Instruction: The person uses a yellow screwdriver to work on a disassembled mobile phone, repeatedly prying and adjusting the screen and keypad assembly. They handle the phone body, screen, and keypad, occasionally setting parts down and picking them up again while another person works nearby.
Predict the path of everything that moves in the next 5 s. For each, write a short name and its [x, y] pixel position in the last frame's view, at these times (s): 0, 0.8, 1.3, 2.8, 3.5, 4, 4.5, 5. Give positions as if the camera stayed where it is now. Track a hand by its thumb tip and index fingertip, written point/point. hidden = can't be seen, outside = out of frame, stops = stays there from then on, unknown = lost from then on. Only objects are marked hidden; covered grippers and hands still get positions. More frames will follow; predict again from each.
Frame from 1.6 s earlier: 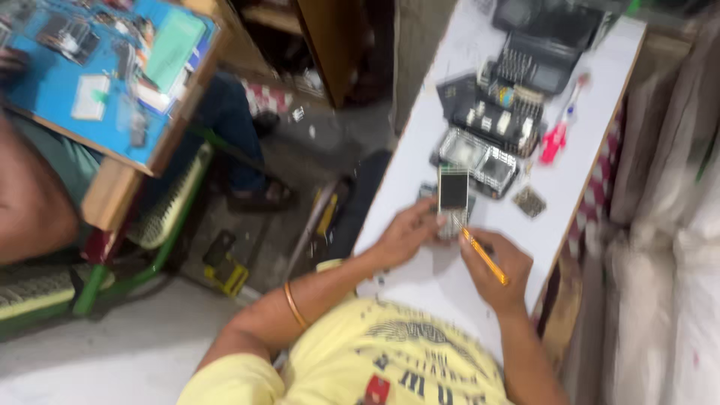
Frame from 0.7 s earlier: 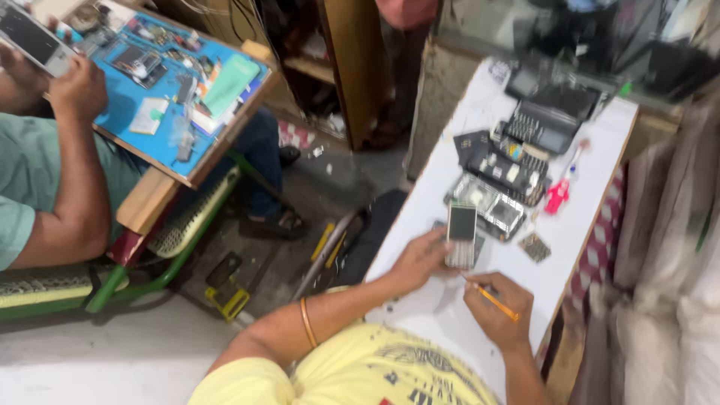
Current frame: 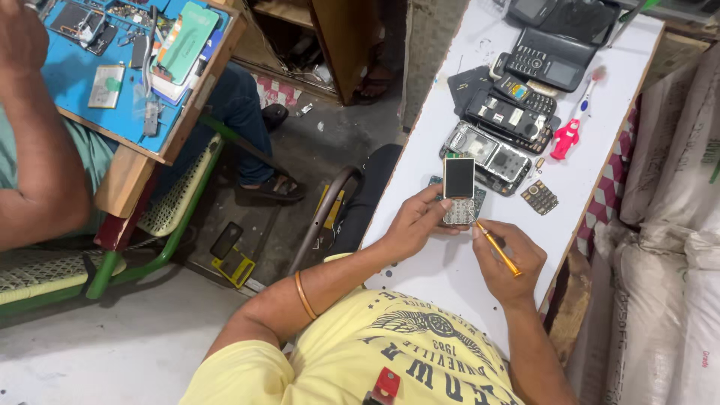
phone board with screen and keypad contacts: [459, 190] [463, 187] [466, 191] [463, 186] [464, 188] [468, 196] [472, 207] [476, 207]
yellow screwdriver: [498, 250] [491, 253] [486, 250] [484, 251] [484, 252] [515, 246] stops
left hand: [447, 203]/[461, 191] [446, 201]/[462, 187] [448, 205]/[465, 189] [446, 200]/[462, 183] [448, 203]/[465, 183] [450, 207]/[467, 198] [456, 223]/[471, 205] [460, 228]/[472, 205]
right hand: [477, 229]/[483, 220] [472, 234]/[476, 223] [467, 233]/[473, 219] [463, 234]/[467, 220] [462, 234]/[466, 222] [489, 225]/[493, 211] [480, 230]/[488, 212] [483, 226]/[489, 213]

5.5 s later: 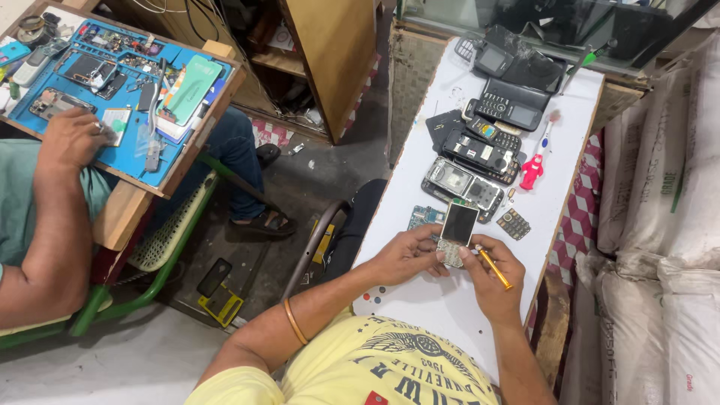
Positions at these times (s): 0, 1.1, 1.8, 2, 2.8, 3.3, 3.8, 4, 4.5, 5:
phone board with screen and keypad contacts: [456, 234] [453, 235] [447, 233] [435, 232] [411, 219] [424, 233] [425, 234] [425, 236] [419, 231] [427, 233]
yellow screwdriver: [494, 268] [491, 267] [473, 283] [459, 285] [480, 283] [469, 272] [470, 270] [472, 273] [470, 271] [456, 278]
small round black speaker: hidden hidden hidden hidden [402, 244] [412, 256] [412, 257] [411, 257] [408, 252] [414, 256]
left hand: [440, 255]/[453, 231] [441, 252]/[450, 240] [441, 253]/[442, 214] [429, 238]/[443, 216] [397, 202]/[434, 205] [411, 214]/[447, 228] [412, 216]/[440, 240] [413, 217]/[445, 232] [406, 211]/[439, 223] [413, 214]/[442, 239]
right hand: [464, 252]/[469, 239] [462, 255]/[466, 240] [449, 259]/[459, 248] [437, 267]/[446, 251] [459, 263]/[465, 257] [458, 263]/[459, 249] [459, 261]/[459, 248] [460, 262]/[459, 250] [459, 263]/[460, 250] [445, 272]/[448, 256]

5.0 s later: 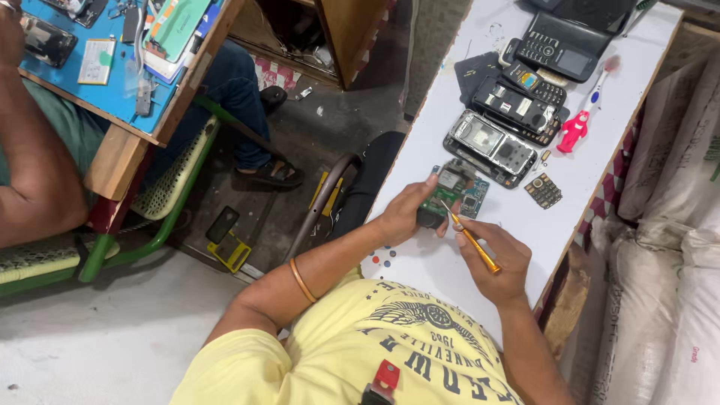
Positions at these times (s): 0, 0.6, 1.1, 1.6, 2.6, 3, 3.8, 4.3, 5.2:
phone board with screen and keypad contacts: [444, 195] [444, 200] [447, 196] [462, 193] [473, 193] [478, 199] [476, 208] [477, 207] [479, 217]
yellow screwdriver: [474, 243] [483, 244] [502, 242] [480, 232] [506, 226] [511, 226] [514, 232] [511, 233] [506, 231]
left hand: [431, 173]/[460, 202] [434, 179]/[456, 214] [439, 182]/[463, 200] [467, 208]/[473, 185] [459, 200]/[467, 191] [462, 203]/[476, 194] [459, 204]/[476, 197] [460, 208]/[476, 198] [463, 214]/[475, 205]
right hand: [462, 237]/[466, 220] [470, 235]/[472, 220] [490, 227]/[485, 215] [449, 236]/[468, 213] [486, 218]/[494, 207] [493, 217]/[499, 204] [493, 217]/[496, 208] [490, 219]/[494, 210] [484, 223]/[492, 211]

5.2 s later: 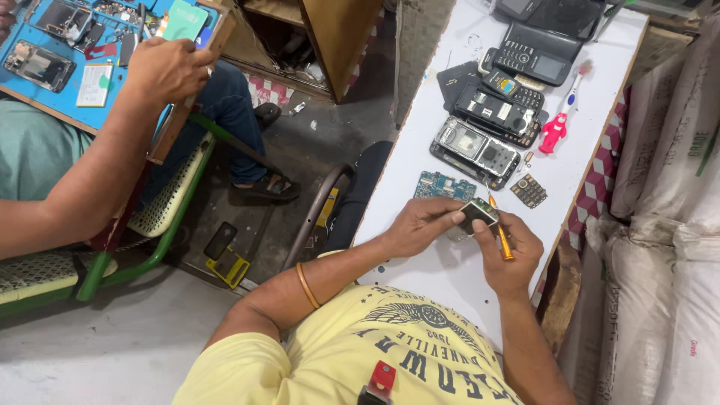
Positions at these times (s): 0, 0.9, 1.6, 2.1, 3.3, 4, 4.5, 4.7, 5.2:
phone board with screen and keypad contacts: [474, 219] [464, 216] [536, 208] [537, 205] [573, 209] [559, 209] [543, 208] [518, 210] [470, 217]
yellow screwdriver: [501, 232] [498, 237] [567, 242] [570, 240] [597, 250] [587, 245] [572, 235] [552, 232] [510, 235]
blue circuit board: [446, 190] [446, 190] [446, 190] [446, 190] [446, 190] [445, 211] [453, 230] [452, 230] [452, 246]
small round black speaker: hidden hidden [494, 236] [494, 236] [498, 229] [482, 143] stops
left hand: [458, 216]/[470, 208] [458, 216]/[466, 212] [431, 212]/[432, 179] [437, 218]/[439, 172] [493, 232]/[495, 219] [436, 224]/[436, 178] [450, 245]/[452, 211] [459, 239]/[463, 201] [460, 216]/[467, 183]
right hand: [479, 225]/[487, 213] [472, 226]/[476, 220] [553, 215]/[551, 204] [556, 209]/[553, 200] [590, 216]/[585, 215] [577, 216]/[576, 212] [561, 215]/[563, 204] [534, 217]/[536, 209] [489, 223]/[486, 215]

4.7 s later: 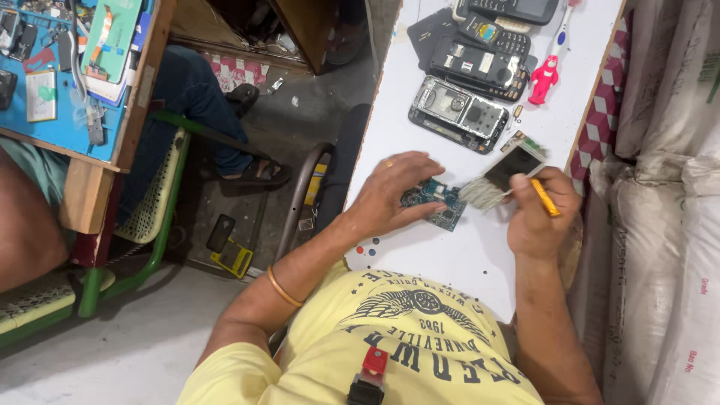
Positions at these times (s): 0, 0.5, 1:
phone board with screen and keypad contacts: [504, 174] [454, 187] [453, 184]
yellow screwdriver: [542, 195] [498, 202] [494, 205]
blue circuit board: [434, 204] [438, 220] [438, 220]
left hand: [442, 213]/[443, 171] [443, 188]/[447, 151] [442, 189]/[444, 151]
right hand: [521, 180]/[524, 171] [475, 191]/[472, 183] [469, 197]/[470, 187]

